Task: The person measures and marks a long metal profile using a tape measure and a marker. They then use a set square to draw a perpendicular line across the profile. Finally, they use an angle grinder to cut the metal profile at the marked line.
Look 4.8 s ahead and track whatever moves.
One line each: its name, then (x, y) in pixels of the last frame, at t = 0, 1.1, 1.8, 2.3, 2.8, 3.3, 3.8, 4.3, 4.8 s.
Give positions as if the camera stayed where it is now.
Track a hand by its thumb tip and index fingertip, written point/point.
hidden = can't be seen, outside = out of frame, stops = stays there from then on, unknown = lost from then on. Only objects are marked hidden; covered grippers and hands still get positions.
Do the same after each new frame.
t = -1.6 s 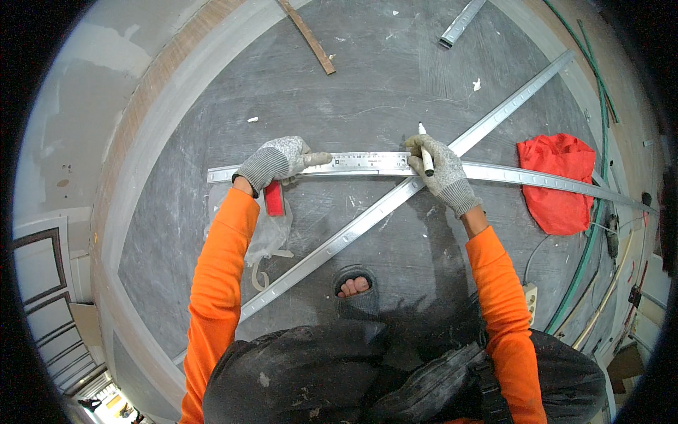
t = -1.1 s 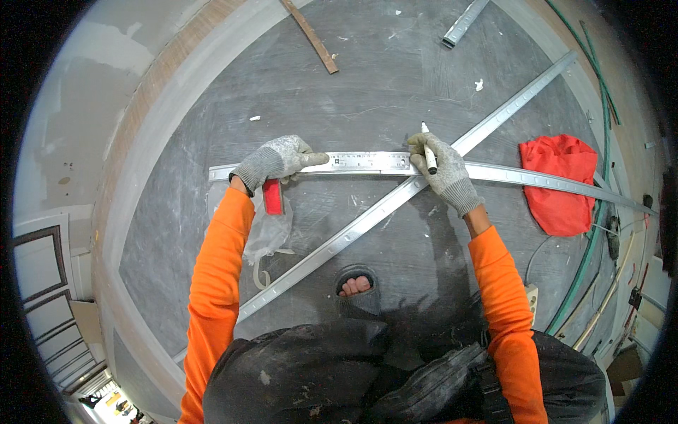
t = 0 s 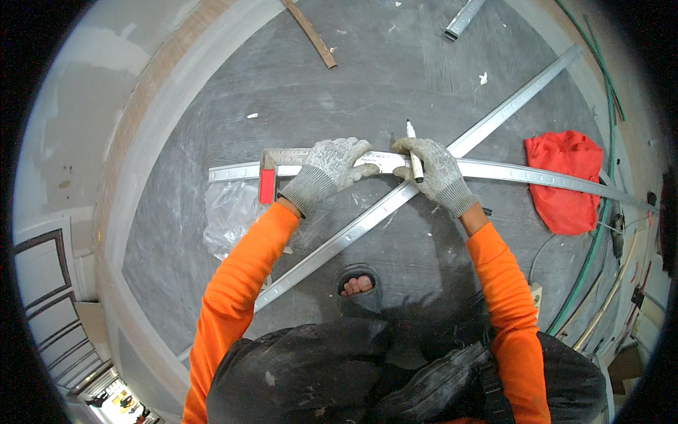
steel set square with red handle: (331, 160) (334, 179) (312, 178) (316, 173) (319, 173) (319, 172) (316, 179) (315, 180) (320, 179)
white marker pen: (414, 153) (412, 161) (412, 162) (414, 161) (413, 164) (409, 165) (410, 170) stops
left hand: (374, 169)/(362, 150) (343, 186)/(361, 167) (335, 196)/(362, 182) (343, 189)/(369, 172) (336, 193)/(365, 171) (352, 189)/(368, 163) (364, 194)/(368, 166) (374, 197)/(368, 169) (321, 195)/(308, 164)
right hand: (398, 170)/(400, 147) (397, 178)/(396, 158) (398, 183)/(397, 159) (398, 181)/(399, 157) (395, 181)/(397, 160) (391, 190)/(395, 161) (393, 192)/(395, 166) stops

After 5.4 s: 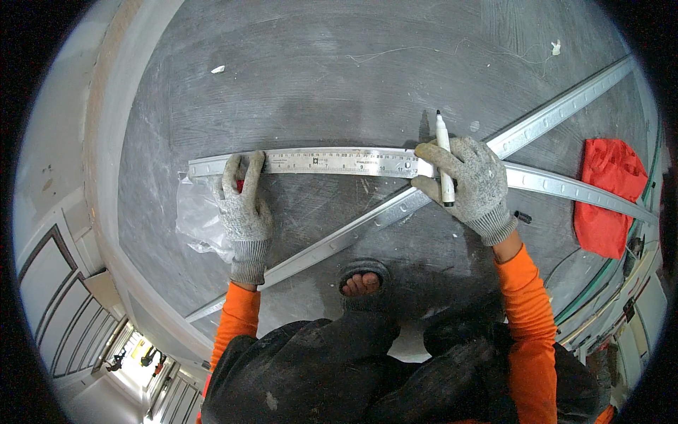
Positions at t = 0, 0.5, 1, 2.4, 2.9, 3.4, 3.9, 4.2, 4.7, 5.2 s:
white marker pen: (444, 159) (443, 158) (444, 159) (445, 162) (445, 163) (444, 163) (448, 159) (477, 144) (469, 140) (466, 138)
left hand: (251, 198)/(260, 153) (249, 204)/(257, 160) (251, 202)/(259, 159) (259, 204)/(267, 162) (258, 199)/(267, 160) (356, 186)/(380, 156) (378, 182)/(406, 163) (378, 183)/(404, 165) (390, 187)/(404, 162) (388, 184)/(405, 163)
right hand: (418, 186)/(424, 150) (416, 188)/(423, 149) (418, 187)/(423, 149) (424, 187)/(425, 154) (424, 186)/(424, 155) (424, 185)/(424, 155) (429, 179)/(426, 148) (452, 142)/(443, 118) (440, 140)/(438, 130) (433, 141)/(439, 138)

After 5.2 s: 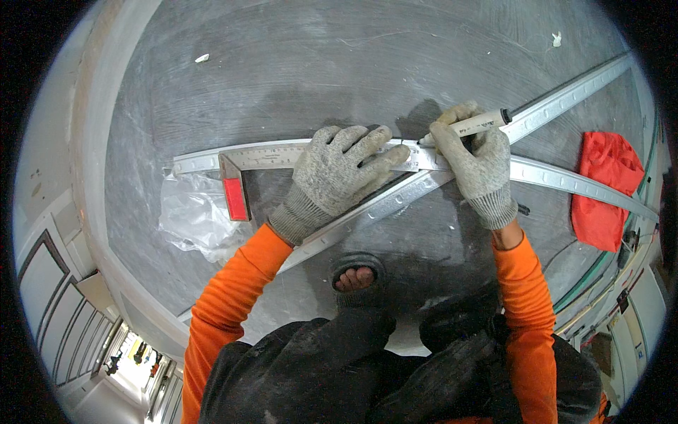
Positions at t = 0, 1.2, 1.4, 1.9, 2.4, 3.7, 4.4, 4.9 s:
steel set square with red handle: (301, 157) (301, 157) (301, 156) (301, 156) (301, 157) (301, 157) (254, 150) (339, 121)
white marker pen: (466, 127) (466, 129) (465, 129) (464, 128) (463, 127) (468, 127) (480, 102) (490, 171)
left hand: (383, 175)/(401, 153) (382, 176)/(386, 157) (381, 177)/(385, 156) (381, 175)/(388, 153) (379, 175)/(388, 154) (379, 176)/(388, 152) (292, 136)/(281, 76) (384, 4)/outside
right hand: (432, 130)/(437, 126) (430, 132)/(435, 130) (430, 131)/(435, 129) (431, 132)/(438, 128) (430, 131)/(436, 128) (436, 127)/(438, 124) (454, 96)/(449, 81) (464, 167)/(453, 148)

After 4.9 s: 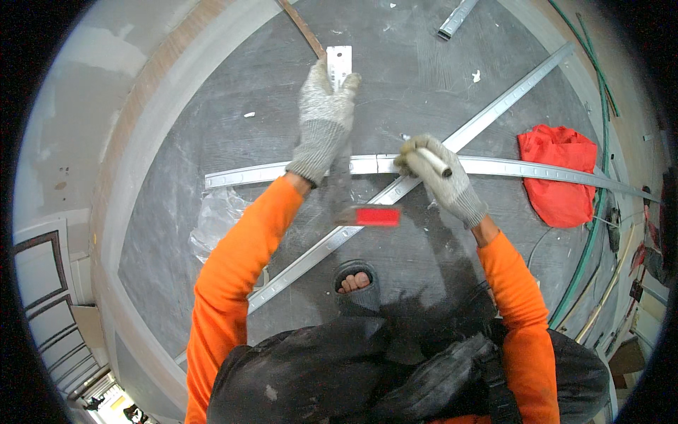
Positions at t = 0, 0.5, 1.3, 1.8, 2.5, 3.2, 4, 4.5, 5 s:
steel set square with red handle: (339, 143) (383, 146) (382, 126) (379, 128) stops
white marker pen: (429, 158) (406, 202) (410, 187) (418, 170) (430, 164) (417, 143) stops
left hand: (357, 79)/(333, 63) (381, 93)/(370, 88) (382, 141)/(381, 145) (381, 146)/(381, 148) stops
right hand: (410, 156)/(405, 152) (403, 217)/(395, 199) (401, 201)/(396, 182) (401, 199)/(405, 163) (407, 185)/(413, 152) (397, 152)/(402, 154) (392, 156)/(399, 155) (396, 147)/(399, 144) (396, 151)/(400, 148)

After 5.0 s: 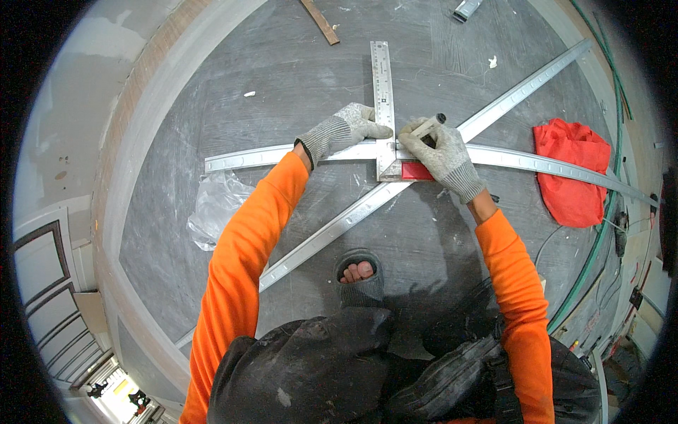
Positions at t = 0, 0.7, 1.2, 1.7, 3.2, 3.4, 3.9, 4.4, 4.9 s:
steel set square with red handle: (383, 111) (268, 155) (212, 264) (217, 266) (230, 274) (230, 274) (230, 274) (230, 274) hidden
white marker pen: (424, 128) (502, 136) (504, 125) (477, 174) (448, 177) (450, 181) (450, 188) (449, 194) (436, 229)
black marker cap: (495, 198) (495, 198) (495, 198) hidden (390, 191) (394, 196) (408, 210) (413, 223) (407, 237)
left hand: (390, 132)/(388, 132) (260, 181)/(258, 189) (206, 256)/(205, 261) (206, 284)/(206, 288) (379, 192)/(387, 185) (377, 200)/(385, 191) (403, 221)/(409, 216) (404, 229)/(410, 225) (400, 242)/(391, 238)
right hand: (404, 135)/(408, 133) (495, 125)/(475, 135) (491, 119)/(479, 136) (470, 184)/(477, 189) (428, 188)/(430, 179) (428, 190)/(427, 178) (437, 185)/(433, 179) (440, 187)/(429, 198) (488, 250)/(491, 240)

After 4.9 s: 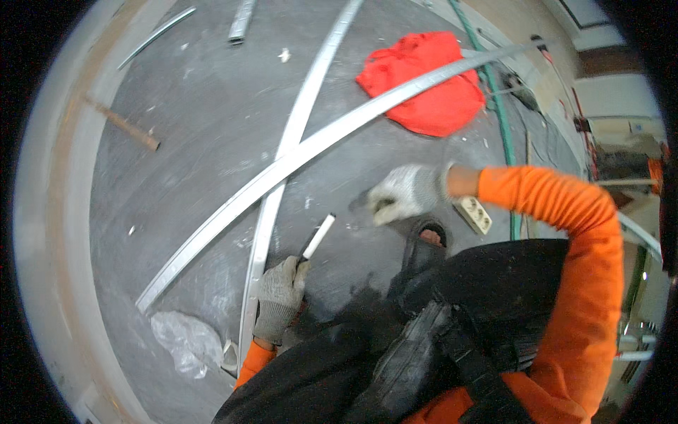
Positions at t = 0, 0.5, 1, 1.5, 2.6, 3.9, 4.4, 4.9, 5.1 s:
white marker pen: (319, 236) (349, 255) stops
black marker cap: (302, 260) (327, 271) (333, 274) stops
left hand: (304, 266)/(296, 267) (316, 279)/(300, 275) (198, 155)/(193, 155) (175, 167)/(171, 167) unknown
right hand: (375, 219)/(377, 205) (499, 216)/(503, 210) (509, 101)/(516, 98) (510, 82)/(512, 81) unknown

